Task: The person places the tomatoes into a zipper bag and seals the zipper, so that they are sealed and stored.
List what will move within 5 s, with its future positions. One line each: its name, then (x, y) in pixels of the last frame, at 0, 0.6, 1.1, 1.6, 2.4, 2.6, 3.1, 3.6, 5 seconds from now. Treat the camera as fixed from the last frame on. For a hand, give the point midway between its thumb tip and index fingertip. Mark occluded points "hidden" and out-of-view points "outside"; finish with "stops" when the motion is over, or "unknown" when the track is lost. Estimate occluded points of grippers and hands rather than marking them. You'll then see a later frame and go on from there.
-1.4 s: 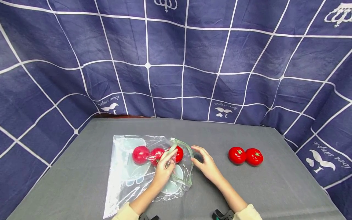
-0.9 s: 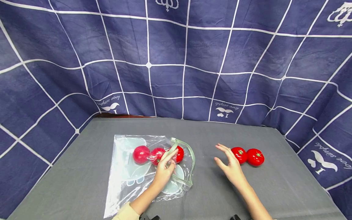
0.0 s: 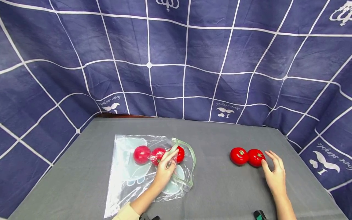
red tomato: (256, 158) (256, 158) (256, 158) (256, 158) (259, 156) (260, 153) (241, 147) (205, 155) (188, 155)
right hand: (267, 158) (262, 161) (260, 160) (257, 159) (260, 155) (262, 151) (241, 148) (202, 159) (185, 160)

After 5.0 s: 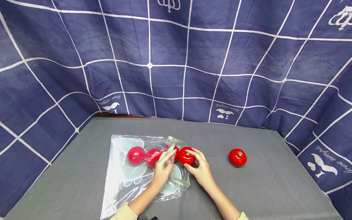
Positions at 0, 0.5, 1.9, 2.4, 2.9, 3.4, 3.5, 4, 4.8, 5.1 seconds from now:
red tomato: (136, 156) (133, 158) (128, 160) stops
red tomato: (172, 153) (164, 150) (159, 149) stops
red tomato: (187, 156) (182, 155) (178, 155) stops
right hand: (184, 161) (178, 159) (176, 156) (189, 156) (211, 156) (243, 155) (248, 157) (244, 159) (236, 163) (237, 163)

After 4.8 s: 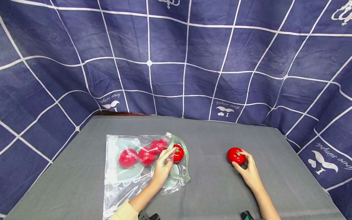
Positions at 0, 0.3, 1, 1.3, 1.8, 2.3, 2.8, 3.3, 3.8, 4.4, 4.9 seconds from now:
red tomato: (128, 158) (128, 158) (128, 158) (128, 158) (128, 158) (128, 158) (128, 158) (126, 159) (125, 159) (120, 160) (118, 161)
red tomato: (147, 156) (147, 156) (147, 156) (147, 156) (147, 156) (147, 156) (147, 156) (145, 157) (144, 158) (138, 162) (136, 164)
red tomato: (159, 147) (159, 147) (159, 147) (159, 147) (159, 147) (159, 147) (159, 147) (154, 146) (149, 145) (144, 147) (141, 148)
red tomato: (177, 153) (177, 153) (177, 153) (177, 153) (177, 153) (176, 149) (175, 150) (169, 152) (161, 154) (155, 157) (153, 158)
red tomato: (236, 156) (237, 157) (223, 158) (208, 160) (192, 156) (192, 149) (190, 149) (185, 152) (180, 155) (176, 156) (173, 155)
right hand: (237, 160) (237, 160) (224, 160) (207, 162) (189, 159) (189, 151) (187, 151) (181, 155) (176, 158) stops

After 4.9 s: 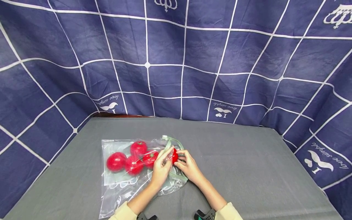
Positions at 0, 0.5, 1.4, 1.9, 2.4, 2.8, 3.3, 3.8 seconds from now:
left hand: (170, 155) (170, 156) (170, 155) (169, 155) (169, 155) (169, 154) (169, 152) (165, 146)
right hand: (173, 160) (176, 157) (187, 162) (184, 169) (181, 178) (176, 178) (176, 177) (179, 175)

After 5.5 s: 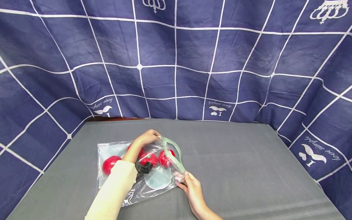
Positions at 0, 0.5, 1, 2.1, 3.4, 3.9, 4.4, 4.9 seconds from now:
clear zipper bag: (142, 170) (143, 171) (147, 168) (152, 168) (162, 173) (182, 181) (181, 172) (175, 167)
red tomato: (112, 165) (112, 165) (112, 165) (116, 165) (133, 178) (159, 197) (170, 199) (170, 198)
red tomato: hidden hidden (135, 173) (139, 173) (151, 185) (182, 195) (191, 189) (188, 183)
red tomato: (136, 152) (136, 152) (139, 154) (140, 155) (149, 165) (168, 175) (166, 175) (156, 180)
red tomato: (149, 161) (149, 161) (152, 162) (155, 162) (166, 170) (189, 175) (186, 173) (176, 174)
red tomato: (167, 158) (167, 158) (168, 166) (168, 177) (183, 182) (210, 179) (202, 162) (188, 161)
left hand: (157, 138) (158, 134) (152, 124) (155, 120) (154, 129) (162, 143) (147, 135) (133, 128)
right hand: (180, 174) (181, 175) (190, 170) (180, 170) (200, 168) (214, 157) (202, 136) (193, 130)

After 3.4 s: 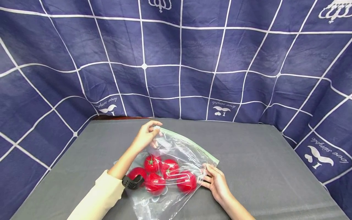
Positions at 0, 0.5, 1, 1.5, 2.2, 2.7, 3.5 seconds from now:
clear zipper bag: (166, 172) (186, 180) (184, 172) (179, 166) (177, 167) stops
red tomato: (137, 176) (163, 196) (174, 198) stops
red tomato: (155, 183) (185, 194) (194, 189) (192, 182) stops
red tomato: (153, 164) (172, 174) (170, 174) (160, 179) stops
red tomato: (170, 169) (193, 175) (189, 173) (179, 173) stops
red tomato: (186, 182) (214, 179) (206, 162) (192, 161) (189, 156) stops
left hand: (158, 128) (166, 142) (152, 134) (137, 127) (145, 128) (151, 130) (146, 131)
right hand: (203, 167) (217, 158) (206, 136) (197, 130) (168, 114) (152, 126) (163, 126)

